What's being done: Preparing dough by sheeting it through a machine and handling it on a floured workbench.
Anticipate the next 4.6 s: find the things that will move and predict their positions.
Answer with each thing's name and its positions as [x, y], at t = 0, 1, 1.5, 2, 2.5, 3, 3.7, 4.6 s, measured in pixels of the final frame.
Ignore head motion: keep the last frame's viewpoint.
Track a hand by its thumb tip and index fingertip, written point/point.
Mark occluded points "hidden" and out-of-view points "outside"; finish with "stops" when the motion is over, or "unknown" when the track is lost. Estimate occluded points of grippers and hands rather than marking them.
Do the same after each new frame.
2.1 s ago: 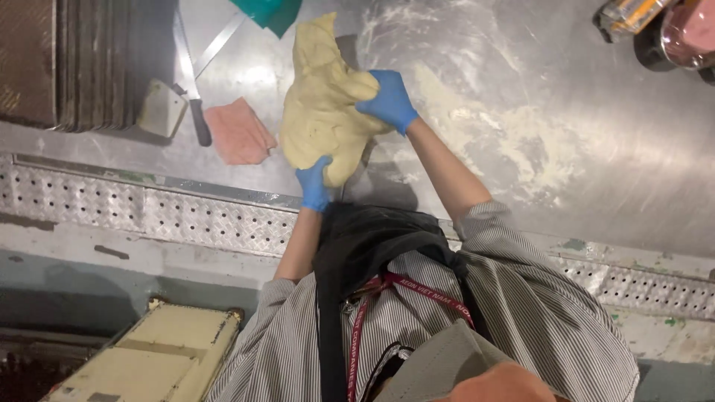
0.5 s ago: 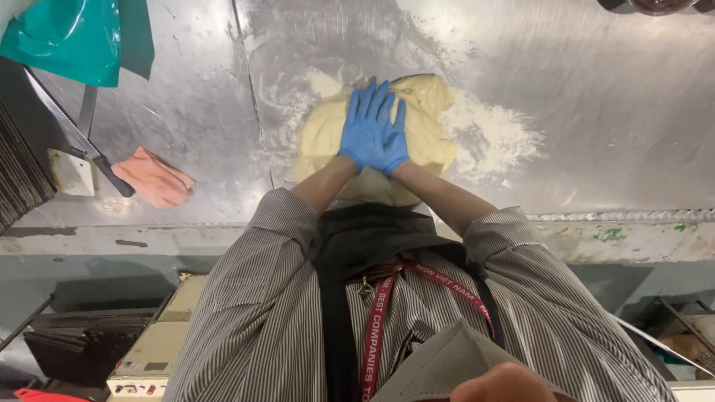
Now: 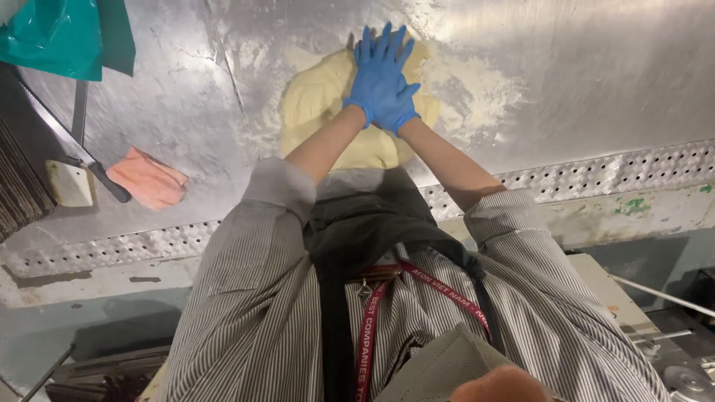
large pale yellow dough: [355, 103] [366, 85] [363, 92] [376, 97] [363, 92] [358, 87] [357, 93] [362, 86]
left hand: [415, 79]/[402, 35] [421, 106]/[416, 55] [419, 127]/[413, 81] [393, 79]/[368, 27] [362, 51]/[341, 10] [346, 103]/[321, 52] [333, 87]/[316, 49] [339, 33]/[301, 3]
right hand: [356, 107]/[367, 68] [359, 117]/[368, 75] [369, 119]/[364, 95] [332, 106]/[337, 67] [326, 91]/[333, 51] [297, 128]/[298, 92] [288, 130]/[289, 96] [323, 61]/[321, 9]

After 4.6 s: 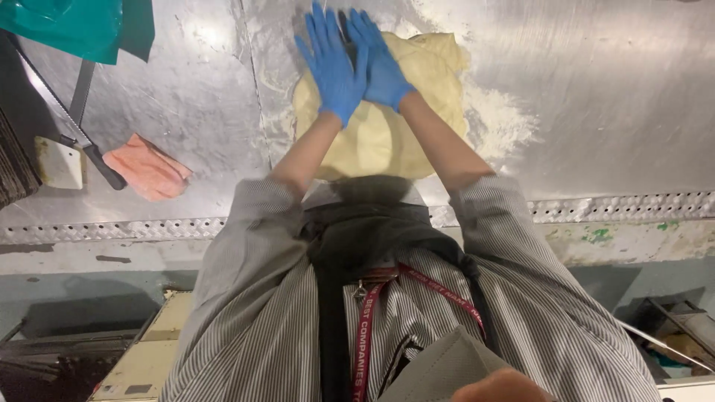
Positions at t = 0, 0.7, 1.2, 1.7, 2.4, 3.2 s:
large pale yellow dough: [382, 106] [378, 109] [376, 102] [379, 99] [377, 100] [378, 91]
left hand: [367, 51]/[334, 16] [338, 152]/[315, 109] [402, 138]/[398, 94] [410, 122]/[401, 75] [402, 174]/[403, 142] [340, 109]/[319, 91]
right hand: [346, 75]/[352, 24] [443, 117]/[461, 85] [371, 131]/[376, 98] [363, 138]/[371, 98] [373, 171]/[374, 145] [433, 94]/[459, 61]

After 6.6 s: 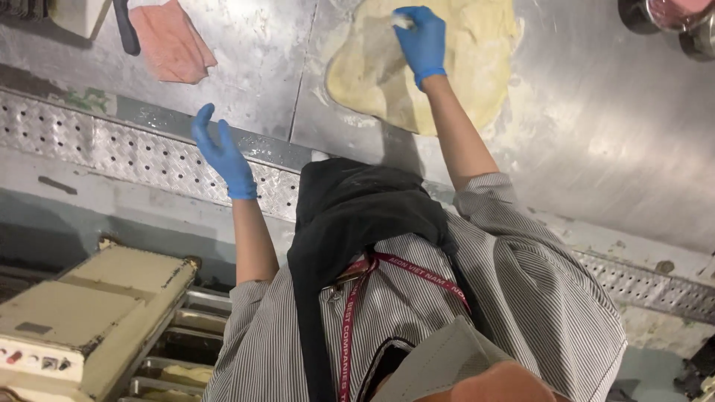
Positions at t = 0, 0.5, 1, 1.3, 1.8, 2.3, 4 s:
large pale yellow dough: [422, 61] [422, 61] [422, 61] [422, 61] [442, 61] [466, 95] outside
left hand: [224, 124]/[211, 109] [264, 107]/[251, 85] [324, 91]/[313, 69] [332, 89]/[318, 75] [393, 46]/[381, 35] [442, 67]/[442, 30] unknown

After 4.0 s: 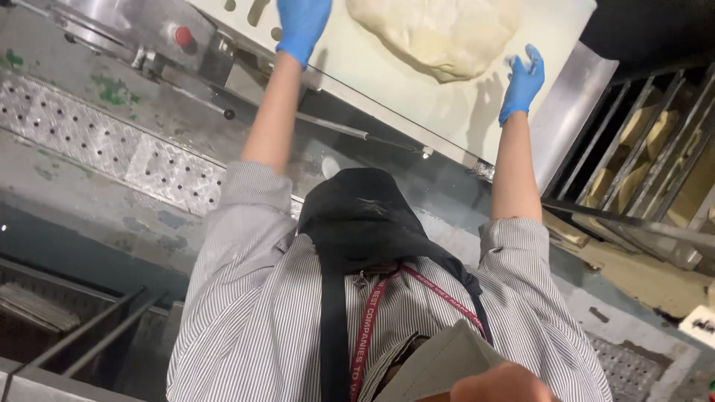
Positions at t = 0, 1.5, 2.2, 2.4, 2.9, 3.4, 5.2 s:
right hand: [516, 59]/[529, 43] outside outside outside outside outside unknown

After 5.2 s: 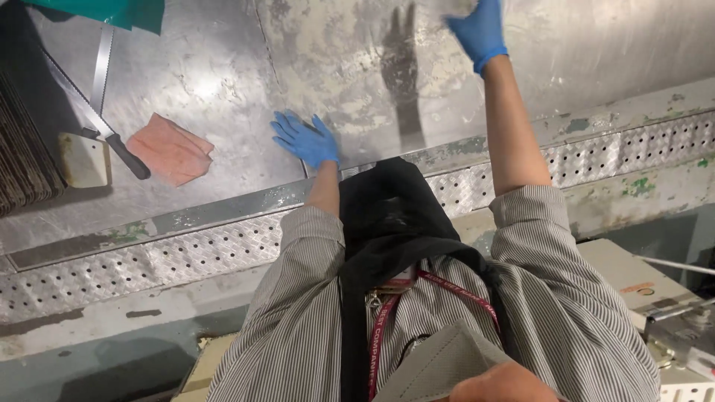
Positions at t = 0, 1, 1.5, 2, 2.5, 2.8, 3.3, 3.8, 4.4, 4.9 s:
sheeter direction control bar: hidden hidden hidden [714, 311] [672, 293] [671, 292] [662, 289] [658, 288] [674, 293] [693, 294]
left hand: [313, 115]/[282, 111] [457, 111]/[442, 89] outside outside [687, 281]/[703, 296] [685, 281]/[703, 293] [675, 278]/[693, 294] [673, 275]/[690, 292] [689, 280]/[693, 291] outside

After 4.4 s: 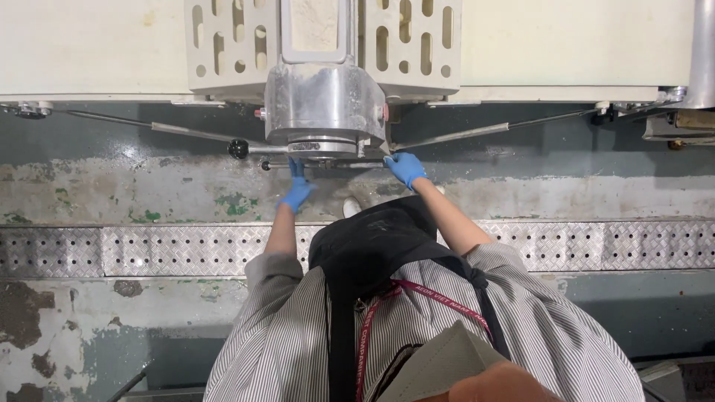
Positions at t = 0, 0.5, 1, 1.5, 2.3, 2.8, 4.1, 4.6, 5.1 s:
sheeter thickness lever with black knob: [249, 148] [240, 151] [253, 149] [231, 152] [237, 152] [257, 150] [254, 150] [258, 151] [260, 150]
sheeter direction control bar: [332, 164] [322, 169] [319, 170] [317, 170] [316, 170] [322, 168] stops
left hand: [315, 181]/[297, 155] [213, 133]/[225, 134] [237, 124]/[251, 139] [204, 132]/[213, 147] [211, 128]/[221, 143] [239, 125]/[249, 142] [241, 122]/[249, 137] [243, 124]/[252, 139] [247, 126]/[256, 139]
right hand: [385, 159]/[389, 163] [376, 174]/[381, 169] [367, 192]/[370, 158] [367, 190]/[370, 158] [369, 186]/[371, 160] [373, 173]/[383, 171] [378, 174]/[383, 169] [368, 198]/[371, 158] [369, 196]/[371, 159]

